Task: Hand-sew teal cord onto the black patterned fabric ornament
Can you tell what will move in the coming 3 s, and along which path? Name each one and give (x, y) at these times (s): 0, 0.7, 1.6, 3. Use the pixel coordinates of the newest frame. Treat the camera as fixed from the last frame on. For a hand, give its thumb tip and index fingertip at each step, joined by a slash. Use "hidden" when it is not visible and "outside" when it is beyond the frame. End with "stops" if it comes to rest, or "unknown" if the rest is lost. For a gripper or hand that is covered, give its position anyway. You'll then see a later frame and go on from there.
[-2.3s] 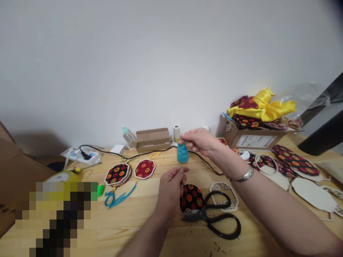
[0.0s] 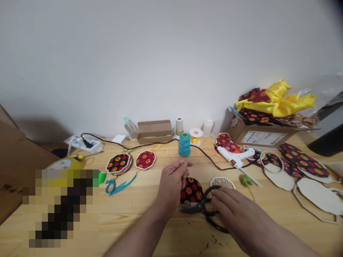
black-handled scissors: hidden (213, 212) (221, 178) (218, 180)
left hand: (189, 161)/(191, 165) (188, 161)/(191, 164) (188, 161)/(190, 165) (194, 166)/(198, 173)

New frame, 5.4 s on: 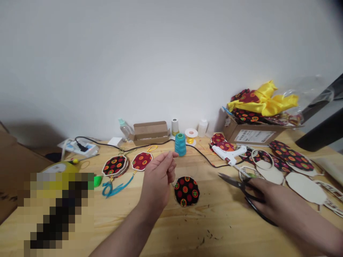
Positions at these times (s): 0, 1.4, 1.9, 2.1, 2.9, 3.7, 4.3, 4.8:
black-handled scissors: (244, 188) (238, 191) stops
thin teal thread: (175, 155) (184, 161) (182, 161) (182, 163) (184, 163) (184, 163) (185, 164) (187, 164)
left hand: (172, 152)/(176, 155) (172, 157)/(181, 158) (180, 161)/(184, 162) (182, 162)/(186, 164) (186, 164)/(187, 173) (186, 164)/(188, 173) (188, 166)/(189, 178) (188, 166)/(191, 174)
right hand: (247, 196)/(248, 195) (196, 163)/(198, 168) (187, 162)/(185, 166) (185, 164)/(183, 167) (187, 163)/(185, 165) (185, 161)/(185, 167) (185, 163)/(187, 166) (187, 163)/(185, 164)

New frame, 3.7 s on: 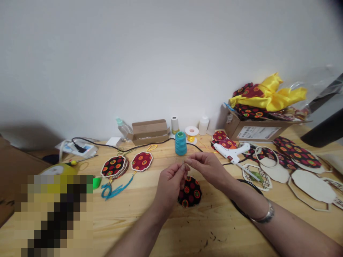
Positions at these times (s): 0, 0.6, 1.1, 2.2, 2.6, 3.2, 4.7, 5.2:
thin teal thread: (184, 163) (186, 165) (187, 164) (190, 164) (185, 159) (180, 167) (208, 176) (183, 162)
left hand: (187, 164)/(188, 174) (189, 166)/(190, 179) (189, 166)/(192, 175) (191, 167)/(195, 171) (184, 164)/(189, 165) (181, 162)/(185, 161) (195, 190)/(198, 201) (182, 164)/(185, 166)
right hand: (186, 161)/(185, 167) (186, 163)/(187, 166) (187, 163)/(185, 164) (190, 159)/(192, 164) (191, 154)/(186, 149) (184, 173)/(177, 172) (233, 98)/(226, 86) (196, 156)/(187, 154)

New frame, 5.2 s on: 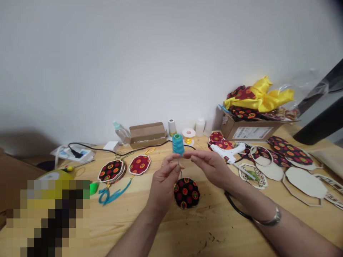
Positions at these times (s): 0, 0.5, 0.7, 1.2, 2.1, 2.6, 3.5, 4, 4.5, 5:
black-handled scissors: (234, 204) (234, 204) (234, 204) (234, 204) (234, 204) (234, 204) (234, 204) (234, 204) (234, 204) (230, 189)
thin teal thread: (180, 163) (182, 166) (181, 167) (182, 156) (183, 173) (172, 184) (190, 174) (191, 170) (191, 166) (188, 169)
right hand: (192, 157)/(184, 156) (183, 172)/(180, 175) (186, 166)/(189, 175) (196, 153)/(200, 160) (194, 174)/(191, 181) (194, 182)/(193, 187) (193, 177)/(194, 183) (195, 167)/(193, 172) (198, 161)/(195, 164) (242, 193)/(231, 188)

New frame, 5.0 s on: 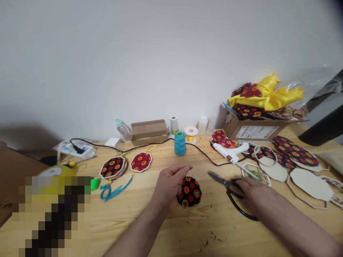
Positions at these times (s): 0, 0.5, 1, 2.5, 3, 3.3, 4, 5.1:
black-handled scissors: (233, 188) (233, 189) (217, 179) (215, 180) (214, 178) (229, 189) (234, 180) (234, 180)
thin teal thread: (190, 168) (189, 166) (183, 161) (189, 166) (188, 166) (179, 160) (179, 167) (188, 166)
left hand: (190, 165)/(192, 168) (189, 165)/(190, 165) (183, 161)/(184, 161) (188, 166)/(192, 165) (188, 166)/(191, 165) (180, 159)/(181, 160) (169, 155)/(187, 159) (190, 166)/(193, 171)
right hand: (245, 193)/(233, 188) (241, 200)/(235, 193) (208, 183)/(215, 187) (204, 184)/(217, 187) (205, 183)/(215, 186) (231, 209)/(235, 196) (217, 170)/(215, 172) (189, 165)/(190, 169)

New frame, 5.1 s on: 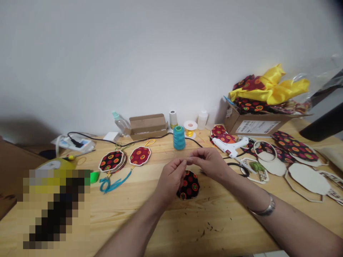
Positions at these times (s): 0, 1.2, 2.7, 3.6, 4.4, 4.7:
thin teal thread: (186, 161) (186, 158) (181, 166) (183, 155) (189, 158) (190, 159)
left hand: (188, 160)/(191, 166) (183, 158)/(186, 161) (178, 157)/(179, 160) (185, 160)/(190, 166) (189, 162)/(194, 166) (189, 163)/(194, 166)
right hand: (187, 159)/(188, 163) (194, 157)/(192, 159) (190, 167)/(188, 172) (191, 157)/(192, 162) stops

